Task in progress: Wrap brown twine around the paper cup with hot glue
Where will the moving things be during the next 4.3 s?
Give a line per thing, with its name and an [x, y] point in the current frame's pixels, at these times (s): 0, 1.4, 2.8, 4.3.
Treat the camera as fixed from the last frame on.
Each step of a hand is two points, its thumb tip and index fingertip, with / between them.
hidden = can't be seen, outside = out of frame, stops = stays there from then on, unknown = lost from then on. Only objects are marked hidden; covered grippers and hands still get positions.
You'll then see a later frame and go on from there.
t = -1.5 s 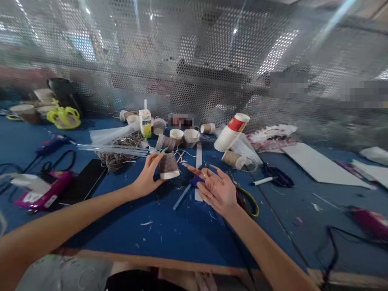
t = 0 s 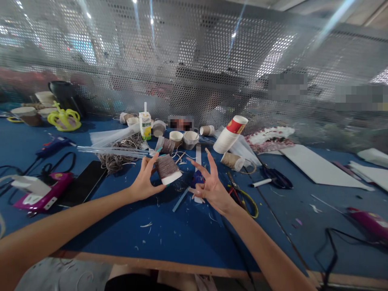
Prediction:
twine-wrapped paper cup: [169, 170] hidden [169, 166] [158, 168]
left hand: [165, 181]/[159, 153] [164, 172]/[165, 161] [165, 178]/[166, 165] [140, 149]/[144, 147]
right hand: [194, 188]/[209, 151] [146, 152]/[143, 146] [132, 145]/[133, 145] [146, 152]/[150, 146]

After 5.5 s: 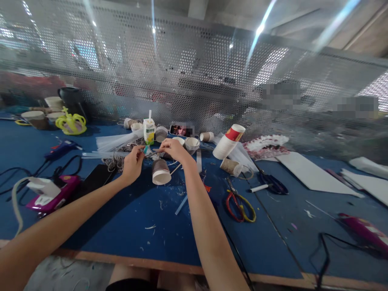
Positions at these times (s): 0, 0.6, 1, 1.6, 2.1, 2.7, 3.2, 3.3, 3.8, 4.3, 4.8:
left hand: [142, 152]/[144, 148] [149, 156]/[148, 157] [150, 155]/[149, 157] [147, 153]/[143, 158] [146, 155]/[145, 159] [138, 150]/[139, 154] [145, 154]/[144, 159] stops
right hand: [160, 148]/[159, 153] [145, 151]/[149, 155] [150, 146]/[154, 152] [153, 128]/[157, 138] [207, 117]/[206, 125] [250, 126]/[243, 130] unknown

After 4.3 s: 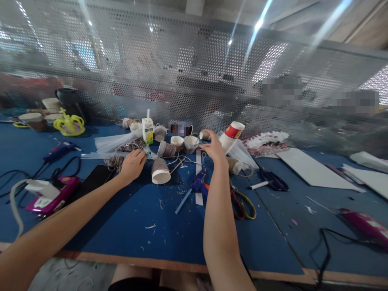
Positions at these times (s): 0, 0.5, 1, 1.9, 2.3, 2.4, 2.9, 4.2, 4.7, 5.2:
twine-wrapped paper cup: [160, 171] [160, 171] [160, 171] [161, 171] [150, 163] [153, 164] [150, 167] [144, 156] [154, 161] [149, 159]
thin wooden stick: [177, 166] [177, 166] [177, 166] [177, 166] [177, 166] [177, 166] [172, 167] [172, 172] [178, 164] [182, 160]
left hand: [145, 155]/[145, 160] [144, 155]/[144, 160] [147, 156]/[145, 160] [163, 180]/[163, 158] [149, 165]/[149, 147] [152, 167]/[152, 149] [147, 168]/[152, 151] [135, 153]/[145, 148] [148, 153]/[155, 155] [144, 151]/[154, 153]
right hand: [199, 146]/[202, 131] [160, 154]/[161, 143] [153, 147]/[163, 153] [183, 146]/[187, 153] [176, 140]/[178, 147] [173, 135]/[175, 141] [181, 164]/[187, 162] [168, 184]/[170, 175] [175, 170]/[176, 166] [179, 162]/[182, 159]

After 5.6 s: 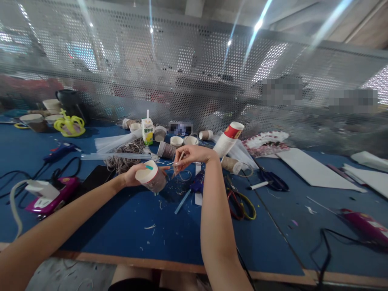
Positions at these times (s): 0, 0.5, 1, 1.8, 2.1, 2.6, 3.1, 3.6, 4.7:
twine-wrapped paper cup: [152, 176] [153, 174] [152, 170] [151, 170] [150, 170] [156, 169] [163, 183] [164, 171] [163, 171]
blue hot glue gun: [198, 184] [198, 184] [198, 184] [198, 184] [202, 183] [201, 184] [198, 179] [212, 166] [194, 185]
thin wooden stick: [178, 163] [183, 159] [203, 136] [219, 181] [214, 172] stops
left hand: [147, 169]/[161, 174] [148, 170]/[163, 171] [149, 166]/[161, 165] [148, 167]/[155, 153] [145, 167]/[146, 150] [150, 163]/[160, 157] [163, 190]/[169, 171] [164, 182]/[163, 162] [164, 183]/[160, 158]
right hand: [175, 166]/[177, 163] [176, 155]/[183, 154] [199, 125]/[201, 131] [214, 168]/[219, 164] [199, 185]/[209, 182] [201, 194]/[205, 184] [198, 185]/[202, 183] [209, 171]/[206, 174] [183, 191]/[187, 197]

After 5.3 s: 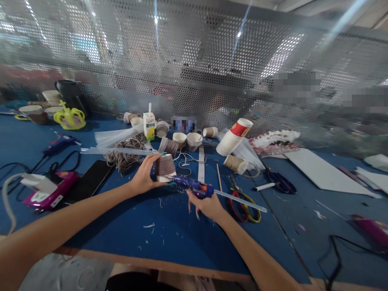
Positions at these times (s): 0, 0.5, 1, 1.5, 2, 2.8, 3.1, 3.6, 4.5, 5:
twine-wrapped paper cup: [166, 168] [165, 167] [164, 166] [165, 168] [167, 169] [167, 171] [167, 171] [168, 172] [173, 185] [171, 173]
blue hot glue gun: [199, 185] [200, 184] [202, 182] [209, 177] [207, 178] stops
left hand: [167, 181]/[162, 155] [166, 178]/[160, 154] [165, 179]/[158, 153] [166, 179]/[160, 154] [167, 181]/[162, 156] [167, 182]/[163, 157] [167, 183]/[163, 157] [167, 185]/[164, 159] [166, 207]/[171, 167] [168, 187]/[165, 160]

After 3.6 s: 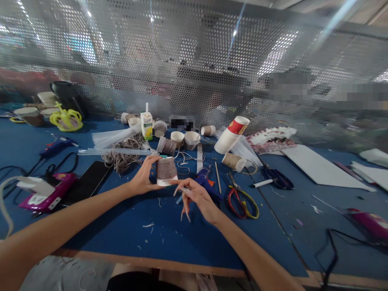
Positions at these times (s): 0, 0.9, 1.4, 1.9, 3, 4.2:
twine-wrapped paper cup: [167, 171] [172, 184] [169, 172] [168, 174] [163, 165] [164, 168]
left hand: [166, 184]/[162, 158] [165, 206]/[169, 166] [166, 186]/[163, 159] [166, 187]/[169, 164] [164, 178]/[156, 154] [166, 183]/[160, 156]
right hand: [186, 188]/[180, 190] [176, 198]/[183, 167] [189, 181]/[200, 163] [206, 190]/[208, 181] [194, 181]/[196, 190] [186, 187]/[192, 199]

